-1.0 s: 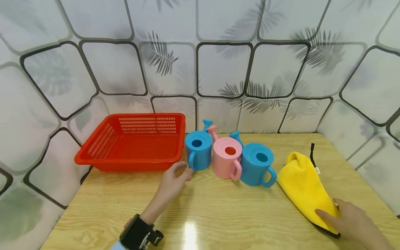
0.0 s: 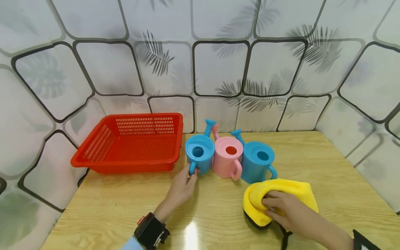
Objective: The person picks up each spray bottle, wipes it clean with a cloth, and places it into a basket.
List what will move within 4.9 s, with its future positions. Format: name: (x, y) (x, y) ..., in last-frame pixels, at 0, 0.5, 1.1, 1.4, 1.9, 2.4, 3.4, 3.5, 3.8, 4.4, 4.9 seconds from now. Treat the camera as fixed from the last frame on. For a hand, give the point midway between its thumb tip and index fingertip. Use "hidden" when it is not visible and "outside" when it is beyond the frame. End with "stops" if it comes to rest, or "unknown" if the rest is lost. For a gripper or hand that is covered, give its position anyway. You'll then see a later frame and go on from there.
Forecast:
blue watering can: (200, 153) (209, 157) (202, 178) (201, 184) (211, 188) (212, 190) (214, 192) (214, 192) (214, 186) (211, 186) (211, 187)
yellow cloth with black trim: (278, 196) (288, 179) (287, 189) (278, 185) (249, 192) (251, 191) (263, 184) (263, 184) (259, 190) (256, 191) (255, 190)
pink watering can: (227, 156) (237, 151) (233, 150) stops
blue watering can: (258, 161) (262, 142) stops
left hand: (196, 174) (200, 176) (177, 185) (174, 181) (188, 178) (192, 178) (199, 182) (199, 181) (194, 178) (185, 178) (186, 179)
right hand: (261, 210) (268, 172) (249, 195) (273, 150) (233, 170) (217, 174) (213, 188) (212, 189) (208, 208) (208, 225) (208, 226)

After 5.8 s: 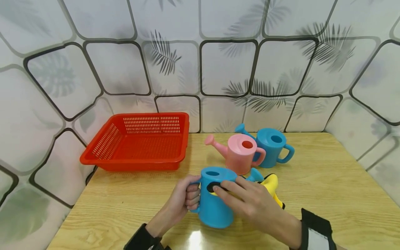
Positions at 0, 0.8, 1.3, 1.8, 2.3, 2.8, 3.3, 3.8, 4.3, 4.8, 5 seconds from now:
blue watering can: (217, 197) (214, 199) (214, 199) (213, 194) (209, 190) (208, 189) (209, 192) (213, 199) stops
left hand: (193, 184) (190, 185) (189, 185) (187, 183) (183, 181) (181, 180) (183, 182) (187, 185) stops
right hand: (217, 195) (221, 189) (220, 192) (217, 205) (215, 223) (218, 227) (216, 210) (223, 191) stops

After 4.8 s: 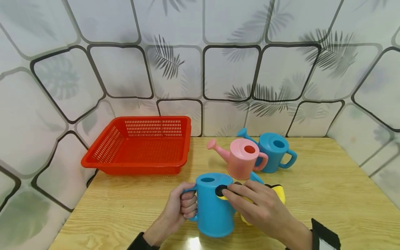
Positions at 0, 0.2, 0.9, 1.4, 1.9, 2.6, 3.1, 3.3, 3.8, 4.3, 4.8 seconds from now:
blue watering can: (215, 205) (215, 205) (210, 195) (207, 193) (207, 194) (210, 199) (213, 204) (214, 204) (214, 204) (212, 202) (206, 195)
yellow cloth with black trim: (277, 194) (277, 194) (270, 200) (269, 199) (270, 199) (272, 199) (274, 199) (276, 199) (277, 198) (276, 201) (272, 201)
left hand: (189, 191) (188, 191) (182, 187) (178, 186) (179, 187) (182, 189) (185, 193) (186, 193) (186, 194) (184, 194) (178, 190)
right hand: (226, 198) (227, 199) (220, 223) (221, 230) (222, 230) (226, 215) (229, 200) (231, 194) (231, 192) (231, 199) (227, 209)

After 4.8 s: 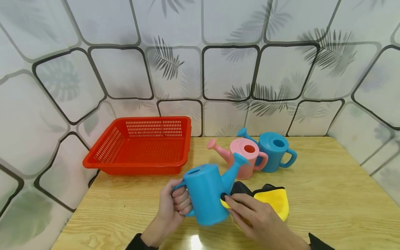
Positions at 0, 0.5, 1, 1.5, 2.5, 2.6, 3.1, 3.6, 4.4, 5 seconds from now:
blue watering can: (206, 194) (201, 188) (202, 191) (209, 198) (210, 201) (210, 201) (212, 198) (207, 168) (209, 148) (210, 147)
yellow cloth with black trim: (271, 199) (270, 200) (271, 200) (274, 199) (254, 207) (254, 207) (254, 209) (252, 207) (244, 199) (245, 203)
left hand: (178, 189) (173, 186) (174, 187) (180, 191) (182, 194) (182, 194) (183, 190) (182, 170) (188, 155) (188, 156)
right hand: (227, 208) (226, 211) (227, 210) (231, 199) (248, 181) (247, 182) (239, 185) (234, 181) (227, 155) (217, 171)

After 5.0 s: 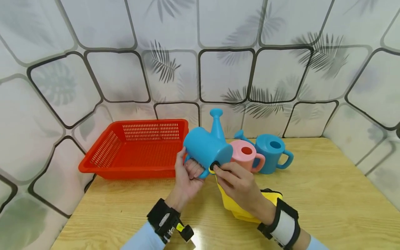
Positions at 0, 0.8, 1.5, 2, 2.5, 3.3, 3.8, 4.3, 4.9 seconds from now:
blue watering can: (208, 149) (208, 155) (205, 159) (205, 162) (205, 164) (205, 165) (204, 168) (204, 170) (207, 173)
yellow cloth with black trim: (243, 205) (245, 205) (244, 202) (243, 203) (242, 207) (263, 205) (261, 205) (246, 212) (246, 214)
left hand: (185, 158) (184, 162) (182, 165) (182, 168) (180, 170) (181, 171) (179, 173) (180, 175) (183, 177)
right hand: (214, 173) (221, 176) (230, 168) (230, 173) (224, 180) (210, 195) (215, 191) (233, 183) (233, 188)

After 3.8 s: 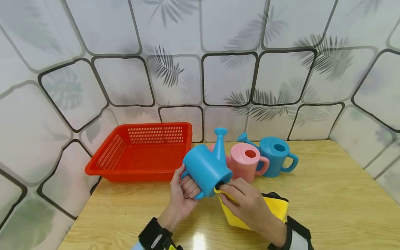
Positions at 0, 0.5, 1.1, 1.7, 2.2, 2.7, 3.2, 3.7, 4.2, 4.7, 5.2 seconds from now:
blue watering can: (208, 170) (208, 172) (210, 176) (213, 177) (213, 177) (212, 178) (212, 179) (213, 180) (211, 180) (212, 177) (212, 177)
yellow cloth with black trim: (265, 208) (249, 215) (250, 218) (267, 212) (266, 211) (250, 221) (250, 220) (250, 220) (248, 221) (266, 211) (267, 212)
right hand: (218, 193) (236, 185) (236, 190) (219, 211) (217, 212) (224, 203) (237, 193) (237, 195) (231, 198) (215, 213) (216, 214)

